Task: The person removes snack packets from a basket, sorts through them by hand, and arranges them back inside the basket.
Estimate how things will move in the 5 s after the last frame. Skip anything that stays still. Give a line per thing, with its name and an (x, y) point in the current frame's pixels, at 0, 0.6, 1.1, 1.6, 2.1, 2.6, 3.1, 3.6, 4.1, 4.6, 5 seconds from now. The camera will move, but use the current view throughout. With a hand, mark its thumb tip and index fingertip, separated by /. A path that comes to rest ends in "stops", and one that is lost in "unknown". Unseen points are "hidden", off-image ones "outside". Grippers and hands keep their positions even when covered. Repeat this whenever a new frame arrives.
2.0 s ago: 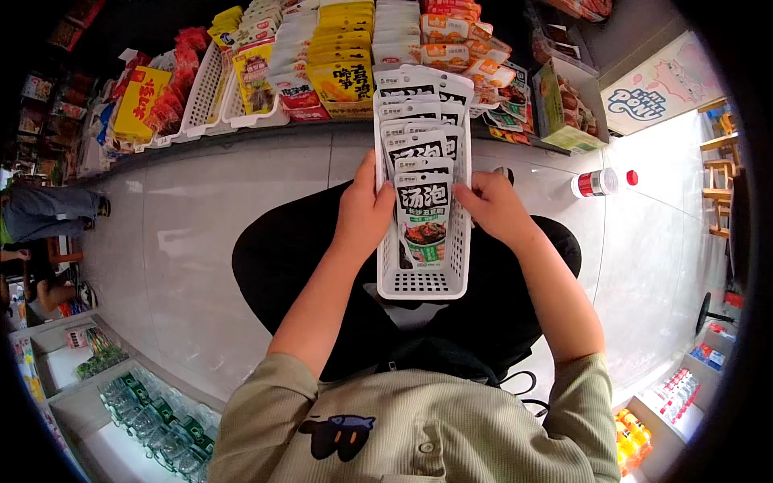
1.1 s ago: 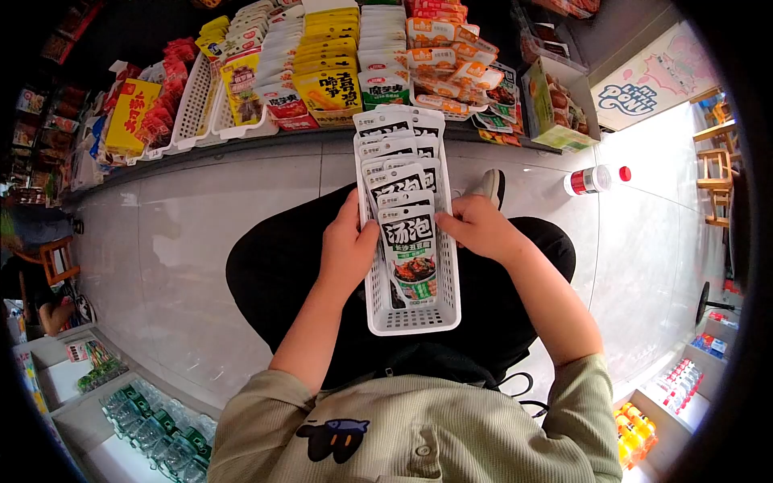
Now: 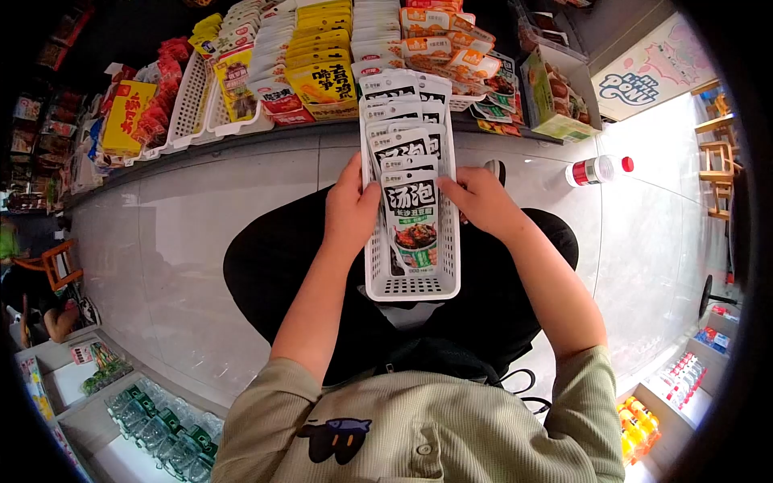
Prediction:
bunch of white-and-green tofu snack packets: (413, 222) (413, 222) (413, 222) (411, 223) (413, 212) (405, 183) (391, 161) (434, 140) (543, 61) (508, 88) (506, 86)
left hand: (374, 183)/(370, 151) (375, 183)/(370, 153) (374, 181)/(360, 151) (386, 190)/(376, 164) (385, 188)/(374, 170) (391, 165)/(387, 146) (354, 140)/(367, 135) (375, 145)/(385, 146) (395, 187)/(393, 166) stops
right hand: (441, 183)/(450, 195) (440, 183)/(449, 196) (440, 183)/(456, 146) (440, 185)/(441, 163) (441, 183)/(443, 177) (452, 159)/(451, 145) (409, 217)/(406, 213) (472, 179)/(466, 167) (560, 92)/(559, 91) (522, 102)/(519, 105) (515, 125)/(513, 131)

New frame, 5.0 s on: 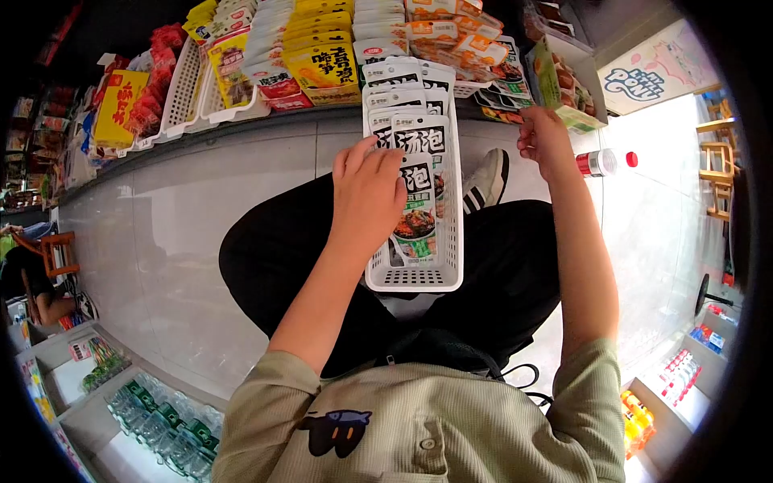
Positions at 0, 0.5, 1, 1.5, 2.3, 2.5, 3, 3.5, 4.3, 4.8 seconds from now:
bunch of white-and-green tofu snack packets: (414, 211) (414, 211) (417, 209) (419, 159) (530, 74) (520, 81) stops
bunch of white-and-green tofu snack packets: hidden hidden hidden hidden (447, 158) (447, 158) (447, 158) (447, 158) (417, 192) (427, 222)
left hand: (398, 181)/(401, 154) (399, 183)/(402, 166) (407, 185)/(407, 175) (389, 108)/(373, 95) (536, 105)/(532, 103) (525, 99)/(525, 101) (535, 109)/(512, 93) (439, 141)/(446, 124) (395, 153)/(382, 138) (416, 205)/(413, 188)
right hand: (521, 115)/(519, 120) (449, 143)/(448, 120) (453, 175)/(448, 165) (439, 206)/(438, 192) (549, 97)/(543, 100) (536, 98)/(533, 107) (540, 107)/(534, 130) (543, 130)/(549, 152) (449, 155)/(450, 126) (449, 204)/(452, 181)

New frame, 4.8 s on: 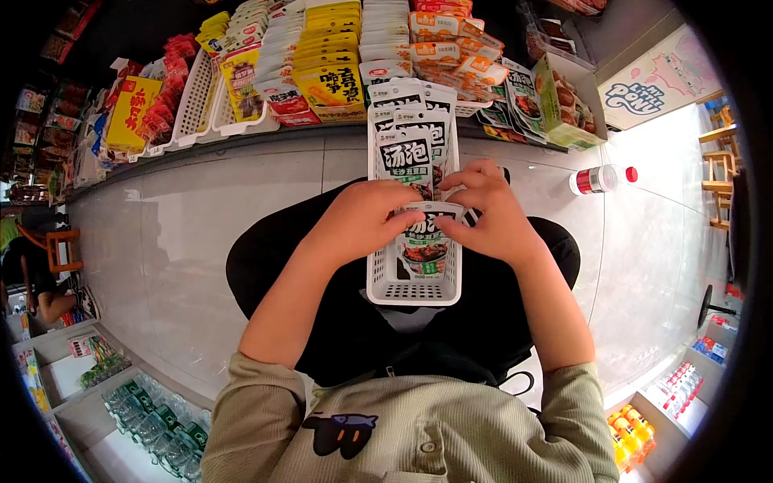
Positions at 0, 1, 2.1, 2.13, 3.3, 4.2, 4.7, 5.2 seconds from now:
bunch of white-and-green tofu snack packets: (425, 238) (541, 114) (519, 93) (518, 93) (508, 95) stops
bunch of white-and-green tofu snack packets: (408, 171) (408, 171) (408, 171) (408, 171) (408, 171) (408, 171) (417, 201) (417, 190)
left hand: (417, 222)/(414, 205) (528, 151)/(521, 152) (514, 123)/(508, 129) (513, 124)/(508, 130) (390, 163)/(391, 135) (401, 184)/(400, 145) (404, 173)/(401, 150) (402, 148)/(396, 142)
right hand: (448, 221)/(451, 199) (544, 145)/(531, 146) (537, 126)/(536, 145) (536, 126)/(536, 145) (443, 149)/(444, 110) (450, 150)/(463, 116) (450, 149)/(454, 118) (447, 152)/(452, 121)

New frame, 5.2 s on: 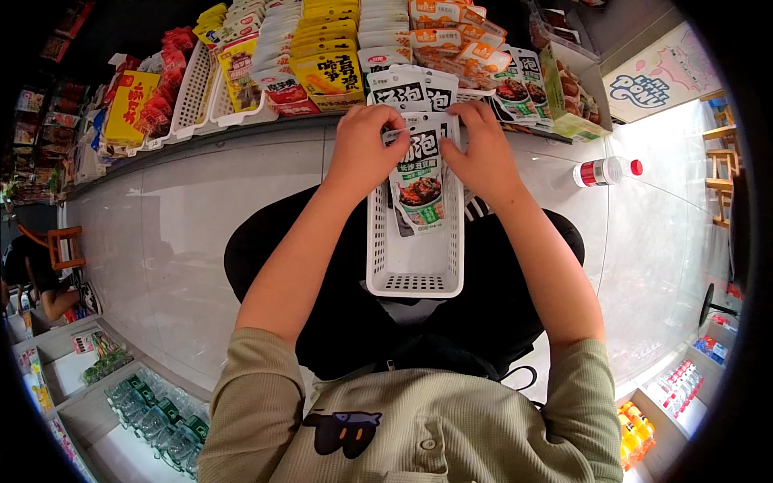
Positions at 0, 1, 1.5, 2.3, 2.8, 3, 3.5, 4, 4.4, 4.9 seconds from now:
bunch of white-and-green tofu snack packets: (418, 179) (426, 134) (533, 99) (537, 89) (531, 83) stops
left hand: (403, 136)/(396, 130) (368, 59)/(376, 61) (534, 94)/(533, 98) (546, 105)/(541, 116) (541, 114)/(531, 120) (544, 137)/(528, 127) (400, 138)/(396, 115) (396, 145)/(393, 125) (391, 121)/(388, 112) (393, 121)/(389, 113)
right hand: (449, 140)/(453, 108) (453, 183)/(447, 164) (550, 140)/(540, 134) (560, 112)/(559, 120) (548, 123)/(551, 138) (552, 125)/(556, 142) (494, 141)/(499, 138) (436, 149)/(442, 110) (439, 132)/(442, 94) (440, 144)/(446, 104)

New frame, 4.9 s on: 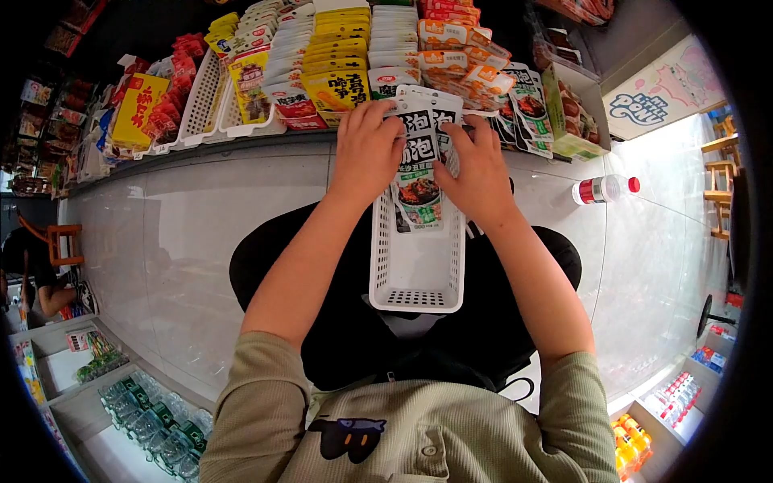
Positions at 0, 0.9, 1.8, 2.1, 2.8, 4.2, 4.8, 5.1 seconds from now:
bunch of white-and-green tofu snack packets: (418, 180) (418, 181) (419, 180) (419, 181) (426, 171) (461, 159) (489, 178) (580, 155)
left hand: (400, 141)/(397, 133) (408, 139)/(405, 129) (408, 138)/(405, 127) (408, 136)/(405, 124) (410, 140)/(407, 132) (430, 94)/(418, 99) (451, 118)/(441, 112) (376, 170)/(347, 148)
right hand: (444, 164)/(451, 126) (444, 165)/(452, 126) (442, 165)/(451, 130) (441, 165)/(451, 130) (445, 167)/(463, 127) (468, 229)/(467, 227) (489, 244)/(482, 234) (574, 195)/(571, 185)

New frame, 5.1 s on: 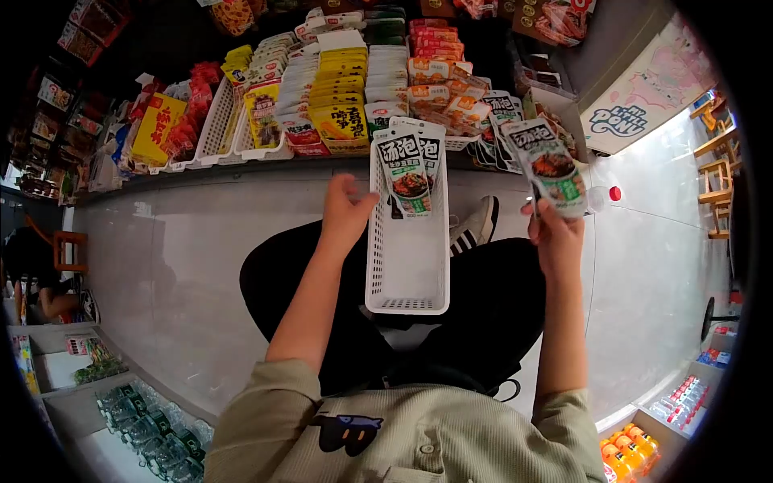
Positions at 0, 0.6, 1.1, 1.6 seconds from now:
white perforated plastic basket: (408, 225) (412, 235) (568, 286) (597, 311)
bunch of white-and-green tofu snack packets: (550, 167) (512, 122) (512, 122) hidden
left hand: (371, 190)/(346, 171) (384, 232)/(379, 214) (568, 253)/(576, 225) (605, 292)/(607, 282)
right hand: (543, 201)/(541, 193) (517, 156)/(509, 174) (569, 389)/(575, 392) (542, 414)/(554, 421)

